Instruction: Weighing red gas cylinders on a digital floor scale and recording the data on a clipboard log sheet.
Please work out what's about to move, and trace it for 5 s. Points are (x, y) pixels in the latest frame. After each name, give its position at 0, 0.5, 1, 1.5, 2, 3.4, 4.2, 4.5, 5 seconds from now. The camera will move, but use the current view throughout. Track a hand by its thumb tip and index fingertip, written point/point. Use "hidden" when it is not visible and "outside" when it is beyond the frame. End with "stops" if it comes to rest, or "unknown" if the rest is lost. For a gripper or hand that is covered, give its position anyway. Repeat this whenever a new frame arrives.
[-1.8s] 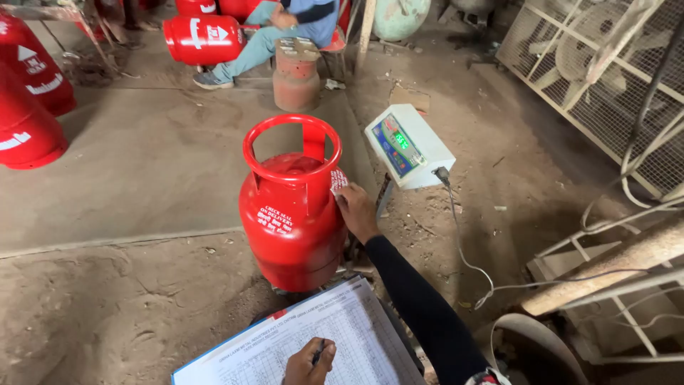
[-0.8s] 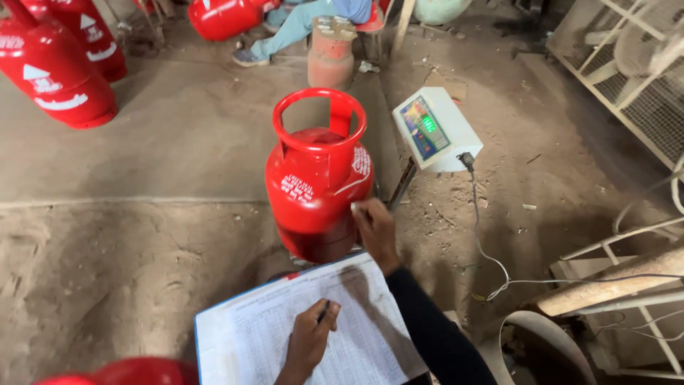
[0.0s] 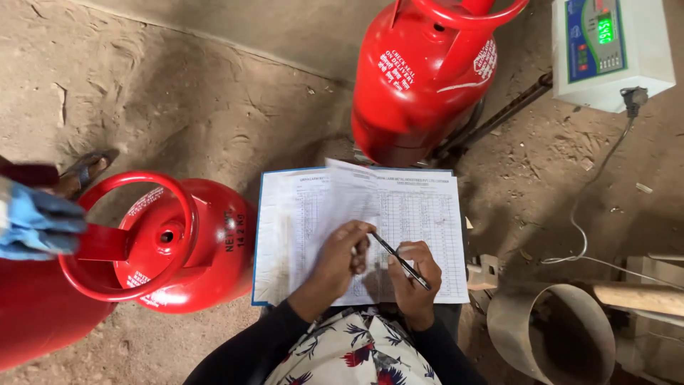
black pen: (400, 260) (445, 280) (450, 246) (442, 224) (445, 226) (376, 217) (385, 209) stops
blue clipboard with log sheets: (360, 235) (369, 242) (376, 239) (381, 231) stops
left hand: (364, 229)/(374, 234) (363, 247)/(355, 209) (388, 231)/(380, 200) (387, 222)/(380, 205) (387, 221)/(381, 206) (392, 205)/(401, 212) (397, 211)/(396, 212) (399, 215)/(396, 211) (401, 216)/(397, 215)
right hand: (391, 258)/(398, 254) (441, 275)/(430, 255) (451, 240)/(436, 226) (432, 211)/(431, 216) (436, 214)/(434, 219) (390, 226)/(392, 216) (424, 207)/(425, 205) stops

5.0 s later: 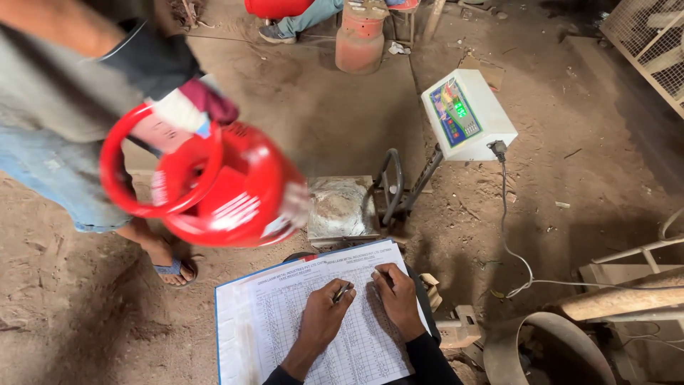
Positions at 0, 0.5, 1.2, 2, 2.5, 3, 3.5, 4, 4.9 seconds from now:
black pen: (340, 294) (314, 195) hidden hidden (318, 299) (334, 304) (338, 303) (335, 301) (338, 325)
small white chalk piece: (375, 275) (374, 277) (375, 284) (373, 281) (379, 255) (385, 226) (372, 135) (382, 146) (313, 330)
blue clipboard with log sheets: (323, 319) (323, 319) (323, 319) (323, 319) (323, 319) (323, 319) (323, 319) (323, 319) (291, 327)
red gas cylinder: (227, 187) (334, 171) (351, 164) (349, 168) (335, 163) stops
left hand: (353, 291)/(352, 291) (326, 209)/(323, 199) (350, 114)/(344, 99) (352, 120)/(346, 109) (330, 286)/(340, 294) (348, 295)/(347, 298) (351, 292)/(354, 299) (349, 291)/(352, 298) (305, 311)/(324, 313)
right hand: (374, 274)/(376, 272) (373, 276)/(374, 276) (374, 282)/(376, 282) (371, 280)/(374, 280) (372, 282)/(371, 275) (385, 228)/(385, 223) (375, 139)/(374, 137) (383, 148)/(384, 147) (331, 329)/(332, 324)

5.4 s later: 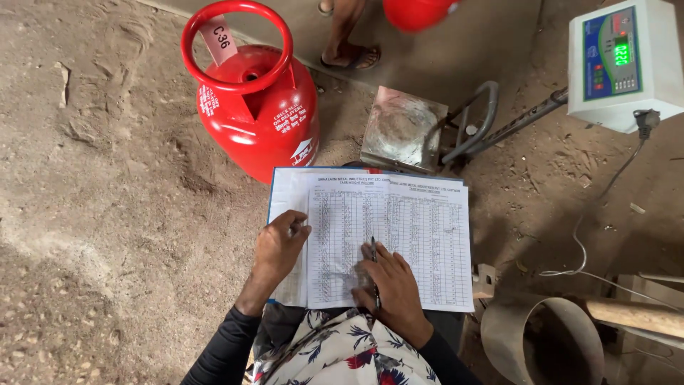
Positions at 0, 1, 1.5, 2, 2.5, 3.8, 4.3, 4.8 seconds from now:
black pen: (375, 267) (467, 335) (481, 352) (490, 352) (446, 325) (466, 330) (387, 329) (438, 284)
small white chalk piece: (292, 230) (398, 250) (375, 251) (357, 240) hidden (300, 198) (333, 217) hidden
blue clipboard with log sheets: (369, 241) (365, 249) (366, 246) (366, 246) (366, 246) (377, 238) (386, 244) (399, 245)
left hand: (307, 228)/(302, 218) (409, 262)/(406, 249) (394, 258)/(392, 244) (380, 243)/(377, 234) (357, 242)/(351, 225) (319, 196)/(316, 188) (354, 227)/(354, 206) (297, 225)/(294, 205)
right hand: (355, 289)/(361, 265) (455, 317)/(454, 306) (470, 330)/(467, 332) (484, 330)/(477, 329) (435, 305)/(432, 302) (441, 314)/(454, 278) (356, 331)/(362, 278) (429, 265)/(415, 258)

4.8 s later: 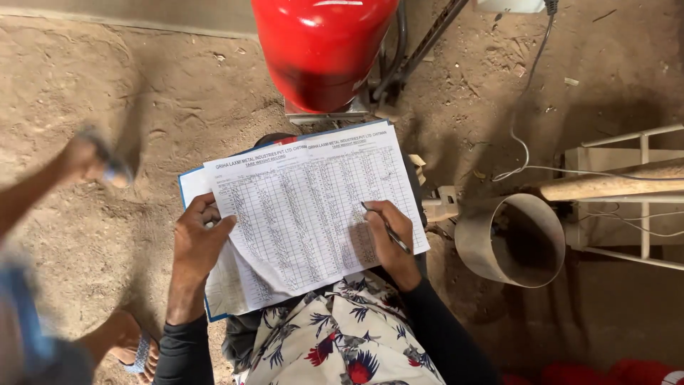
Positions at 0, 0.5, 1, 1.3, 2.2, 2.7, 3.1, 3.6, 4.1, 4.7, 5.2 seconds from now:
black pen: (388, 229) (381, 228) (381, 228) (376, 230) (293, 207) (299, 210) (304, 213) (311, 217) (284, 211) (386, 244) (387, 254)
small white chalk piece: hidden hidden hidden hidden hidden (388, 82) outside (389, 12) (348, 96) (298, 196) (297, 195)
blue clipboard with log sheets: (305, 217) (309, 223) (319, 204) (302, 209) stops
left hand: (232, 218)/(222, 198) (238, 220)/(223, 197) (242, 214)/(226, 194) (241, 213)/(210, 187) (311, 203)/(320, 198) unknown
right hand: (372, 214)/(361, 211) (360, 217)/(367, 229) (367, 213)/(372, 222) (363, 217)/(369, 224) (325, 222)/(332, 220) (384, 87)/(382, 87) outside (392, 10)/(393, 6) (294, 221)/(282, 204) (378, 238)/(375, 233) (374, 241)/(376, 245)

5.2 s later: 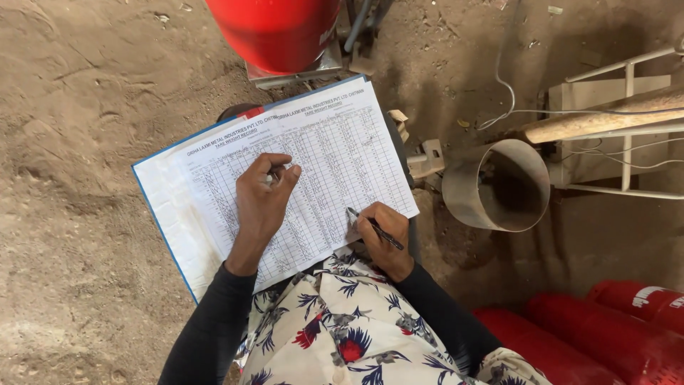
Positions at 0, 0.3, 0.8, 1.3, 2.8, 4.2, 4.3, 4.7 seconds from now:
black pen: (376, 229) (376, 230) (377, 228) (380, 229) (308, 211) (306, 180) stops
small white chalk piece: (271, 178) (271, 180) (274, 181) (274, 181) hidden (342, 153) stops
left hand: (297, 168)/(290, 161) (298, 170)/(291, 163) (299, 172)/(292, 165) (299, 172)/(293, 165) (315, 177)/(329, 171) (325, 181)/(317, 177) stops
right hand: (361, 217)/(364, 221) (360, 217)/(364, 222) (364, 215)/(365, 221) (366, 215)/(368, 222) (319, 210)/(319, 185) (339, 156)/(340, 155) stops

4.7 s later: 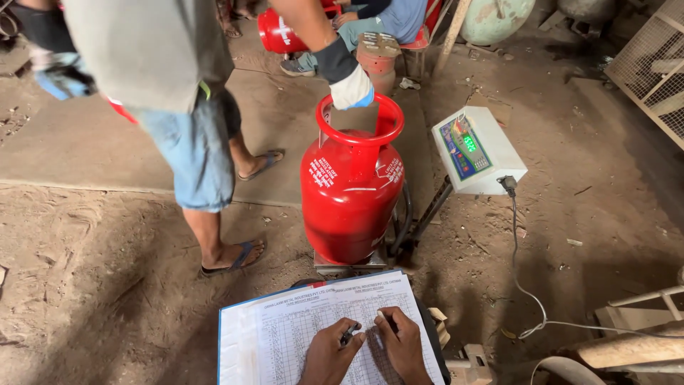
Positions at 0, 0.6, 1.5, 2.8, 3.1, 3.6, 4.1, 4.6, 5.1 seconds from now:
red gas cylinder: (49, 367) (49, 367) (49, 367) (49, 367) (49, 367) (49, 367) (49, 367) (134, 267) (344, 184)
right hand: (377, 317)/(379, 316) (377, 317)/(378, 317) (377, 317)/(379, 317) (384, 317)/(386, 318) (384, 317)/(385, 317) (389, 318)/(389, 314) (292, 307)/(289, 302) (352, 303)/(352, 299) (368, 313)/(370, 317)

